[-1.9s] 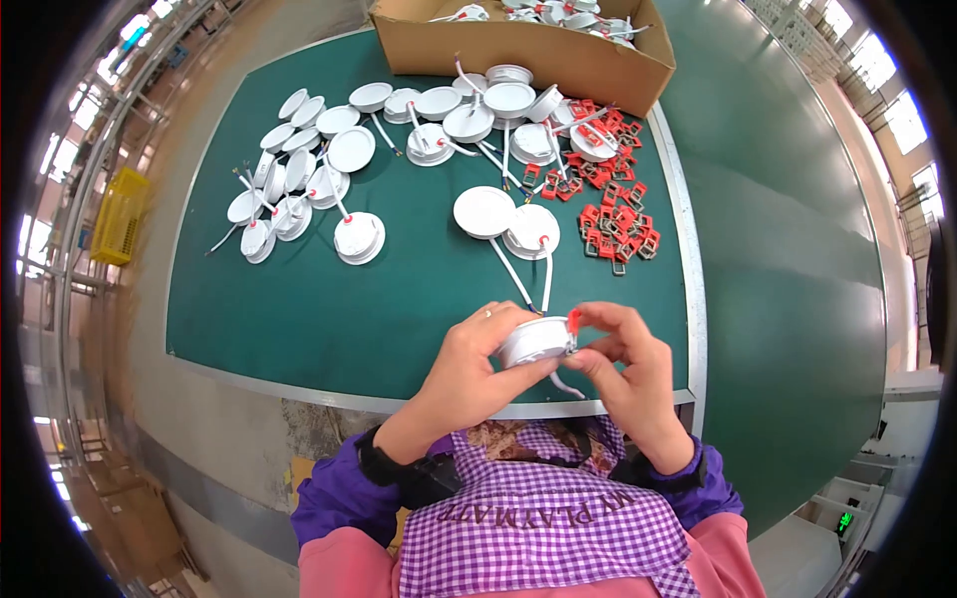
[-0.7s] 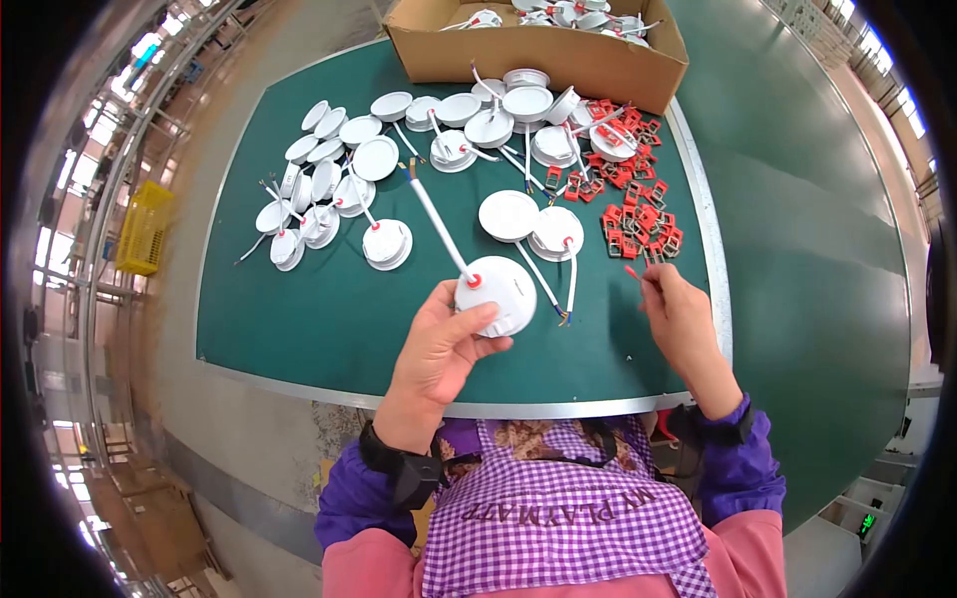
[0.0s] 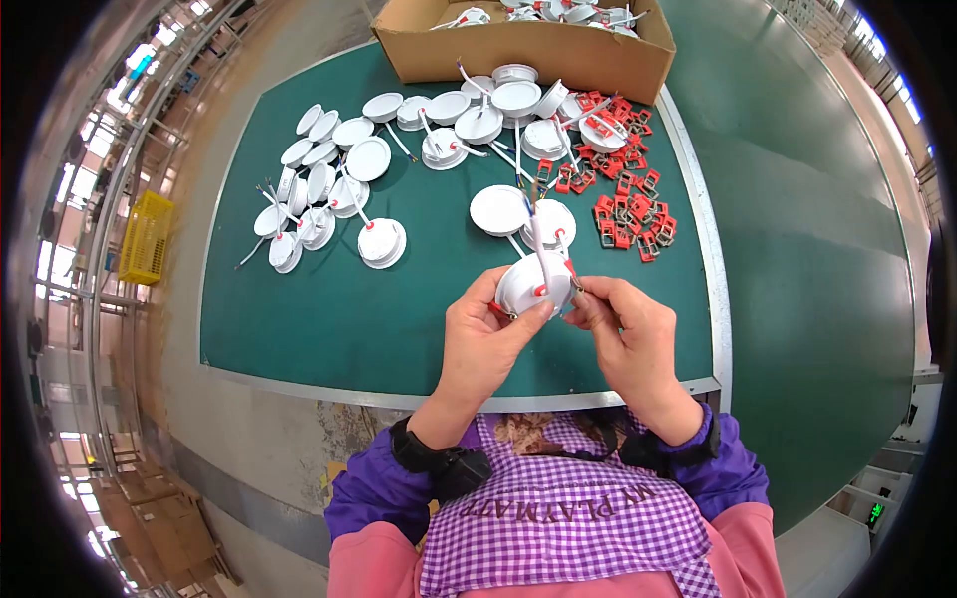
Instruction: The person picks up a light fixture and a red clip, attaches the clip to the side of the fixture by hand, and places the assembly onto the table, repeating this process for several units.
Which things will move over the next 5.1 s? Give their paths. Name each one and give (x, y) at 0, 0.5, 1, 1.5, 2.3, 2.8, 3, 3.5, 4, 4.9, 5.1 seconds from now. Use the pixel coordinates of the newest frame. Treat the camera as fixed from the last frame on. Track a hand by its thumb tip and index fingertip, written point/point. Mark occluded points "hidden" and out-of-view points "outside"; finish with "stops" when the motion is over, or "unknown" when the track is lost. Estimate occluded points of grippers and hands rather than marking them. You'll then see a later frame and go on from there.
white round light fixture with cable: (534, 286) (533, 295) (555, 312) (533, 13) hidden hidden hidden hidden hidden hidden hidden
white round light fixture with cable: (499, 209) (499, 209) (499, 209) (499, 209) (488, 225) (504, 279) (514, 279) (524, 279) (504, 326) (503, 319) (521, 313)
red spring clip: (495, 308) (495, 315) (512, 326) hidden hidden hidden hidden hidden hidden hidden hidden
red spring clip: (573, 274) (571, 275) (594, 291) hidden hidden hidden hidden hidden hidden hidden hidden
red spring clip: hidden hidden hidden hidden (602, 237) (559, 240) (547, 258) (555, 257) (543, 304) (502, 361) hidden
left hand: (546, 304)/(535, 273) (545, 314)/(537, 283) (563, 331)/(561, 296) (496, 21)/(514, 13) (488, 251)/(488, 208) (495, 288)/(494, 260) (513, 295)/(508, 263) (528, 304)/(517, 265) (518, 346)/(508, 308) (486, 321)/(496, 285) (524, 329)/(518, 287)
right hand: (582, 297)/(579, 284) (579, 300)/(583, 290) (594, 311)/(595, 269) (644, 274)/(645, 252) (606, 245)/(614, 241) (576, 253)/(579, 242) (561, 281)/(562, 265) (565, 289)/(568, 274) (544, 335)/(553, 291) (611, 253)/(612, 245) (624, 249)/(624, 230)

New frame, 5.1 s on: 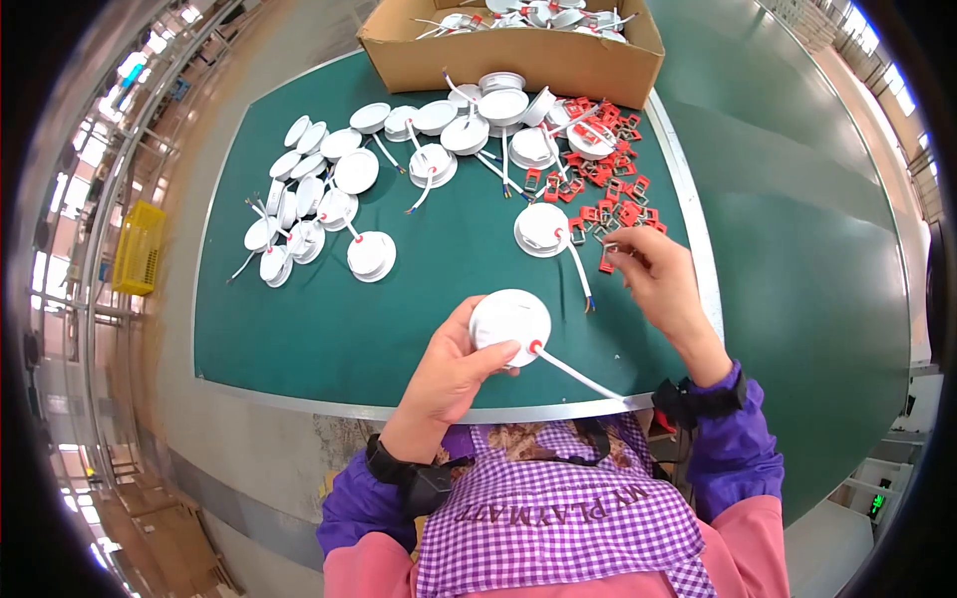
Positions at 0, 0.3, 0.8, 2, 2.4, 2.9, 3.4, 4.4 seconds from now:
white round light fixture with cable: (510, 327) (536, 319) (525, 315) (542, 336) (540, 341) (554, 353) outside hidden
white round light fixture with cable: (541, 229) (541, 229) (541, 229) (541, 229) (541, 229) (541, 229) (541, 229) (522, 298)
red spring clip: (607, 260) (584, 289) (561, 292) (578, 318) (574, 318) (587, 328) outside hidden
left hand: (513, 343)/(507, 301) (546, 335)/(536, 295) (546, 329)/(540, 291) (561, 359)/(561, 328) (557, 363)/(560, 330) (563, 377)/(568, 344) (504, 31)/(518, 24) (536, 319)/(515, 262)
right hand: (613, 260)/(612, 240) (602, 281)/(607, 269) (577, 321)/(574, 304) (586, 342)/(594, 311) (583, 348)/(589, 334) (588, 356)/(598, 327) (651, 296)/(652, 283) (604, 264)/(608, 264)

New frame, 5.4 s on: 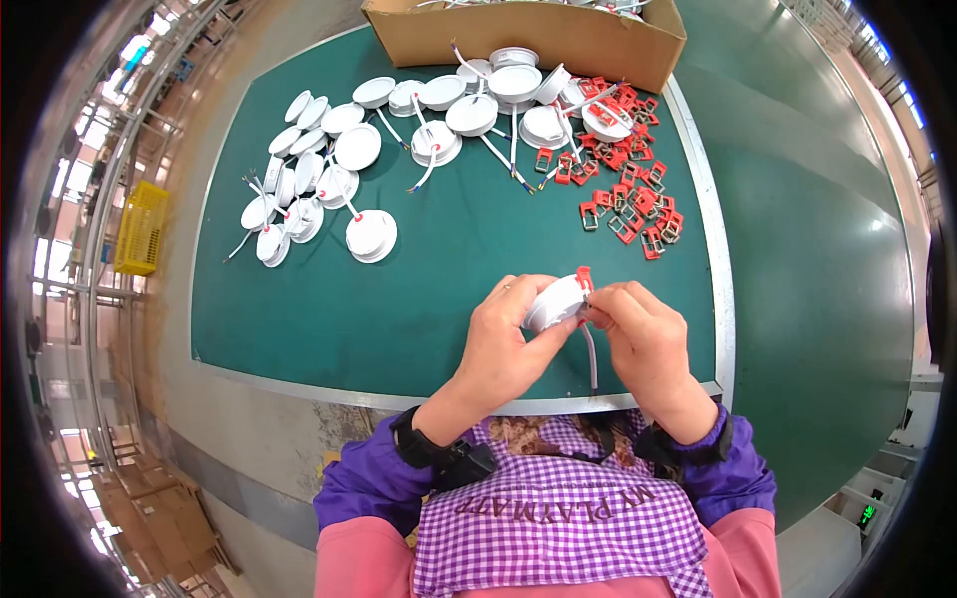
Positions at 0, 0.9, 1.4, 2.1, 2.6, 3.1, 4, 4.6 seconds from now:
white round light fixture with cable: (556, 303) (479, 299) (496, 284) (494, 286) (526, 311) hidden hidden hidden
white round light fixture with cable: (371, 235) (371, 235) (371, 235) (371, 235) (371, 235) (371, 235) (485, 294) (495, 292)
red spring clip: (585, 281) (436, 291) (462, 306) (458, 313) (487, 328) hidden hidden hidden
red spring clip: (589, 215) (590, 214) (534, 261) (524, 263) (563, 288) hidden hidden hidden
red spring clip: hidden hidden hidden hidden hidden hidden (565, 243) (528, 275)
left hand: (567, 320)/(561, 288) (472, 299)/(459, 271) (497, 297)/(487, 279) (506, 311)/(496, 282) (533, 330)/(528, 286) (370, 236)/(336, 223) (491, 296)/(468, 262) (511, 296)/(484, 271)
right hand: (597, 316)/(596, 298) (592, 225)/(611, 222) (549, 273)/(556, 259) (535, 292)/(541, 279) (561, 305)/(564, 274) (628, 119)/(625, 120) (573, 243)/(579, 247) (543, 300)/(545, 285)

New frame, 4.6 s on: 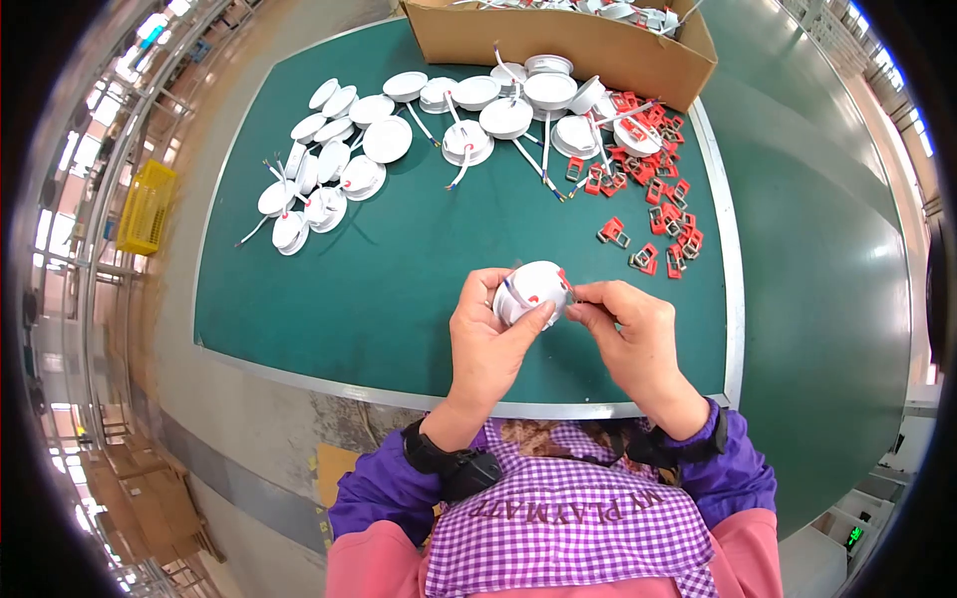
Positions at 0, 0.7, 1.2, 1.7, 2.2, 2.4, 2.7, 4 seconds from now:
white round light fixture with cable: (531, 296) (541, 300) (538, 313) (547, 317) (523, 312) (531, 315) (536, 316) (524, 318)
red spring clip: (565, 281) (570, 285) (572, 296) (578, 303) (543, 346) (541, 355) hidden hidden
red spring clip: (644, 259) (644, 259) (644, 259) (644, 259) (620, 242) (606, 240) (582, 280) (563, 278)
left hand: (546, 301)/(520, 274) (554, 311)/(541, 282) (549, 324)/(538, 292) (553, 329)/(547, 297) (521, 320)/(513, 291) (524, 314)/(530, 286) (552, 328)/(542, 292) (553, 331)/(550, 288)
right hand: (577, 307)/(581, 292) (578, 310)/(585, 302) (569, 320)/(580, 308) (589, 317)/(597, 293) (623, 244)/(635, 241) (622, 249)/(625, 246) (600, 284)/(606, 271) (566, 299)/(559, 265)

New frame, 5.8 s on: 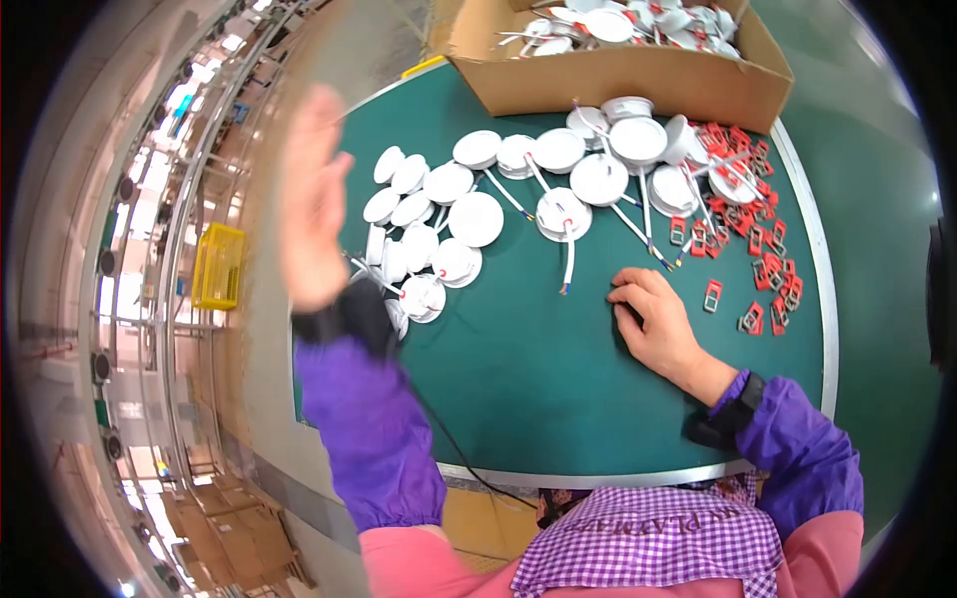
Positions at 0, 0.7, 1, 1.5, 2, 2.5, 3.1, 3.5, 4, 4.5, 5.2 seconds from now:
white round light fixture with cable: (476, 218) (476, 218) (550, 346) (608, 468) stops
white round light fixture with cable: (564, 214) (564, 214) (616, 249) (656, 300) hidden hidden (722, 377) stops
white round light fixture with cable: (477, 148) (494, 189) (577, 288) (656, 463) stops
white round light fixture with cable: (637, 139) (637, 139) (637, 139) (637, 139) (637, 139) (637, 139) (641, 137) (631, 154) (647, 245) stops
left hand: (314, 125)/(319, 97) (488, 160)/(443, 145) (593, 237)/(547, 184) (354, 253)/(334, 239) (594, 320)/(572, 268) (443, 207)/(431, 193) (516, 132)/(495, 113) (570, 142)/(554, 127) (587, 202)/(573, 189) (607, 137)/(603, 138) (660, 262)/(652, 236)
right hand: (624, 307)/(619, 298) (614, 311)/(621, 280) (643, 288)/(670, 237) (643, 283)/(651, 245) (653, 280)/(657, 249) (648, 282)/(657, 254) (663, 130)/(671, 100) (626, 141)/(634, 118) (673, 186)/(684, 157) (731, 207)/(746, 211) (772, 260)/(771, 248)

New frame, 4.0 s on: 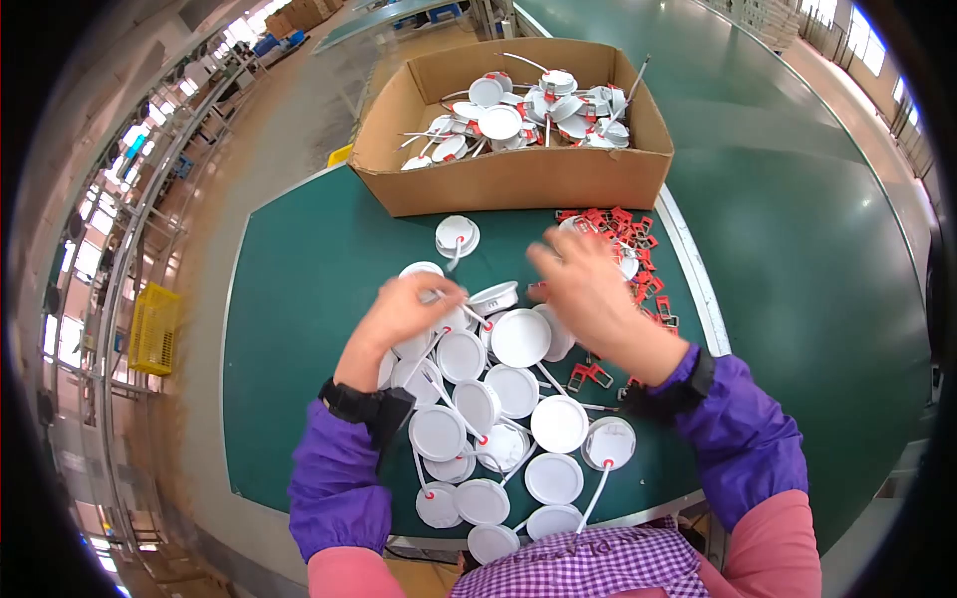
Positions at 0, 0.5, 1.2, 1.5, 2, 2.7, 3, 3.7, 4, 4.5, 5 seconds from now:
white round light fixture with cable: (492, 543) (492, 543) (492, 543) (492, 543) (492, 543) (492, 564) (390, 575) (591, 481) (592, 469) (591, 451) (579, 449)
red spring clip: hidden hidden hidden hidden hidden (656, 396) (634, 389) (660, 392) (672, 394) (632, 429) (617, 439)
left hand: (459, 303)/(451, 291) (483, 240)/(483, 238) (509, 359)/(504, 336) (502, 407)/(505, 368) (459, 552)/(442, 522) (500, 570)/(506, 536) (405, 574)/(378, 514) (565, 480)/(578, 445) (579, 473)/(580, 440) (588, 463)/(575, 430) (586, 460)/(563, 434)
right hand: (533, 285)/(542, 257) (600, 292)/(618, 291) (632, 339)/(636, 326) (677, 276)/(671, 260) (667, 353)/(672, 334) (658, 415)/(659, 400) (650, 396)/(638, 380) (656, 399)/(655, 386) (675, 400)/(679, 391) (645, 437)/(646, 422) (623, 454)/(625, 439)

